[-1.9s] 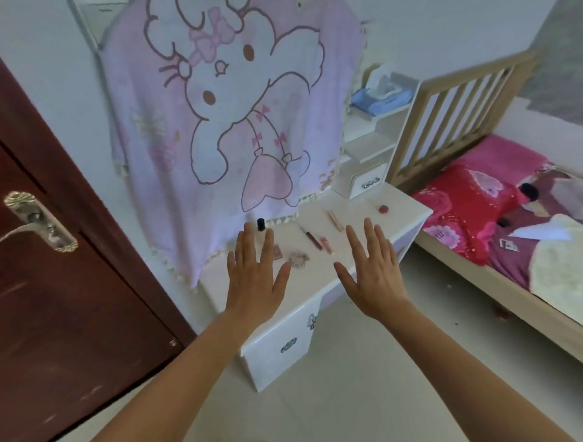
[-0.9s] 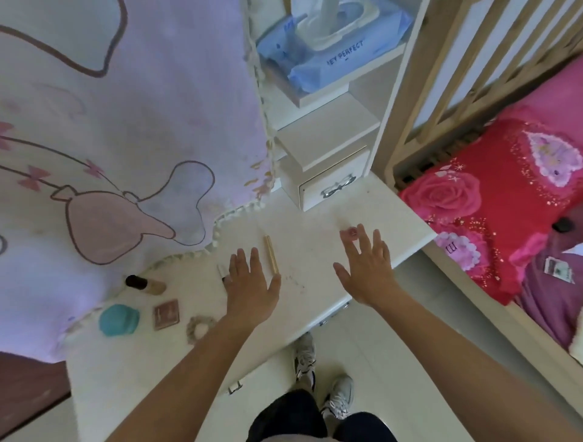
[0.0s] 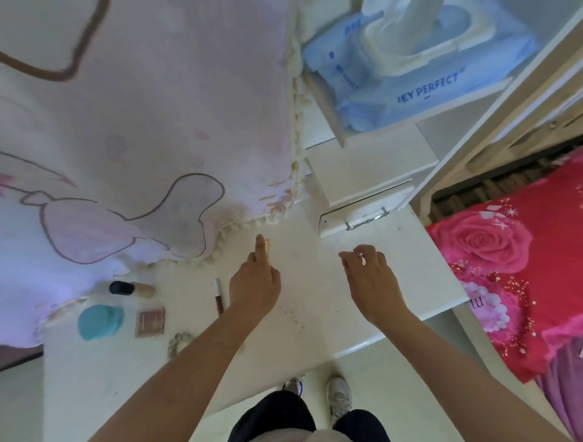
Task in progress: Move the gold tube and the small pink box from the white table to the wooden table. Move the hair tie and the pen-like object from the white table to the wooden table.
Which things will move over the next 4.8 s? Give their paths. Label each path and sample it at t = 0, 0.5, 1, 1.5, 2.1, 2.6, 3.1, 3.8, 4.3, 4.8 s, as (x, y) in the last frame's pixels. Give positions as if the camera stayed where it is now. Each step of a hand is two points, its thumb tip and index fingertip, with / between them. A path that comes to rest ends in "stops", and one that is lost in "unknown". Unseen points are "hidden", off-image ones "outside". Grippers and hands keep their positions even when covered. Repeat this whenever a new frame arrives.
gold cosmetic tube: (267, 248) (97, 398) outside hidden hidden hidden outside outside stops
small round pink box: (361, 258) (222, 312) outside hidden hidden hidden outside hidden hidden hidden
left hand: (268, 265)/(254, 234) (98, 438)/(55, 402) unknown
right hand: (354, 279)/(347, 261) (217, 341)/(202, 325) outside unknown

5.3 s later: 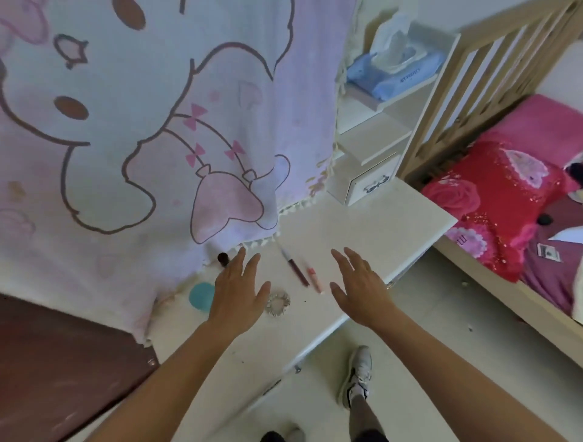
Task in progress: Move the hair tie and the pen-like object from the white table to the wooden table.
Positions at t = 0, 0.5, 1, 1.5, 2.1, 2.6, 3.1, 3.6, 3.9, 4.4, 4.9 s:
beige scrunchie hair tie: (277, 303) (277, 303) (278, 300) (167, 366) hidden hidden hidden hidden hidden hidden hidden
dark red makeup pen with white cap: (295, 268) (295, 268) (291, 272) (179, 300) hidden hidden hidden hidden hidden hidden hidden
left hand: (268, 279)/(256, 253) (286, 295)/(266, 280) (266, 296)/(263, 295) (154, 384)/(149, 378) unknown
right hand: (332, 282)/(336, 248) (299, 281)/(306, 258) (308, 277)/(309, 269) (202, 304)/(210, 293) unknown

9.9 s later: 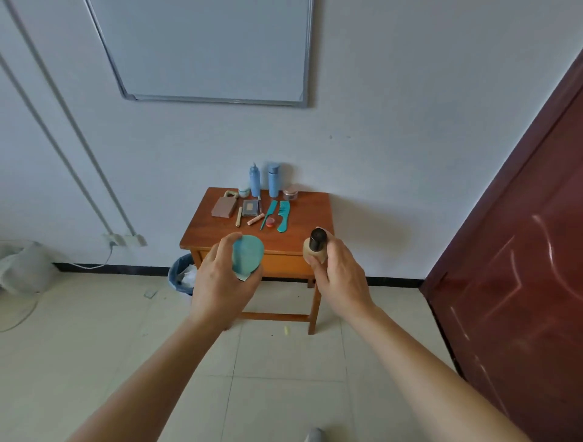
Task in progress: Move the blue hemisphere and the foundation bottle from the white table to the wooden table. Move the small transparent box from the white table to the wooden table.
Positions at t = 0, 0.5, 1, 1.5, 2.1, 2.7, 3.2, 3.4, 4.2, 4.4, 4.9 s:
teal blue hemisphere case: (247, 255) (224, 203) (209, 205) (217, 219) stops
foundation bottle with black cap: (316, 246) (272, 193) (244, 198) (242, 222) hidden hidden hidden hidden hidden hidden hidden
left hand: (264, 269)/(239, 234) (235, 210)/(221, 187) (213, 208)/(206, 192) (218, 222)/(219, 209) (254, 181)/(260, 164) (488, 331)/(525, 297) outside outside outside outside outside
right hand: (308, 255)/(318, 234) (265, 199)/(273, 189) (237, 200)/(245, 196) (234, 223)/(245, 220) (288, 213)/(308, 203) outside outside unknown

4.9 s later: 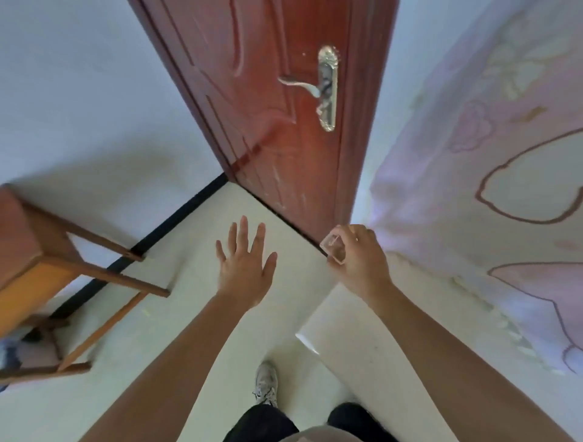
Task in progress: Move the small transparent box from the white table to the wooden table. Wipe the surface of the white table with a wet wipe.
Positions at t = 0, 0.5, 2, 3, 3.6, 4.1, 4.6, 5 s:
small square transparent box: (333, 247) (70, 230) (32, 256) outside hidden hidden hidden hidden
left hand: (273, 252)/(260, 224) outside outside outside outside unknown
right hand: (335, 261)/(334, 242) (67, 245)/(55, 227) outside outside outside unknown

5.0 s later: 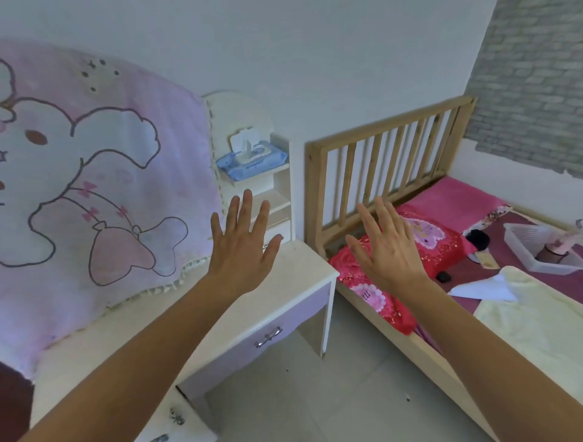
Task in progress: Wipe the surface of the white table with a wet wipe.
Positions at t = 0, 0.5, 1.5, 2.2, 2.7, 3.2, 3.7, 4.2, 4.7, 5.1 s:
white wet wipe: (247, 150) (247, 150) (249, 149) (246, 151) (249, 147) (253, 132) (261, 95) (272, 176) (294, 216) (304, 246)
left hand: (277, 234)/(263, 200) (278, 173)/(263, 156) (250, 162)/(236, 152) (252, 162)/(236, 151) (252, 163)/(236, 152) (252, 163)/(236, 153) (251, 163)/(236, 155) (250, 171)/(236, 159) (291, 237)/(271, 229) (289, 255)/(292, 260)
right hand: (351, 236)/(362, 203) (324, 164)/(324, 145) (258, 151)/(253, 153) (248, 150)/(250, 154) (254, 144)/(253, 147) (249, 120)/(249, 127) (269, 73)/(264, 71) (277, 165)/(279, 174) (290, 213)/(286, 215) (304, 232)/(306, 236)

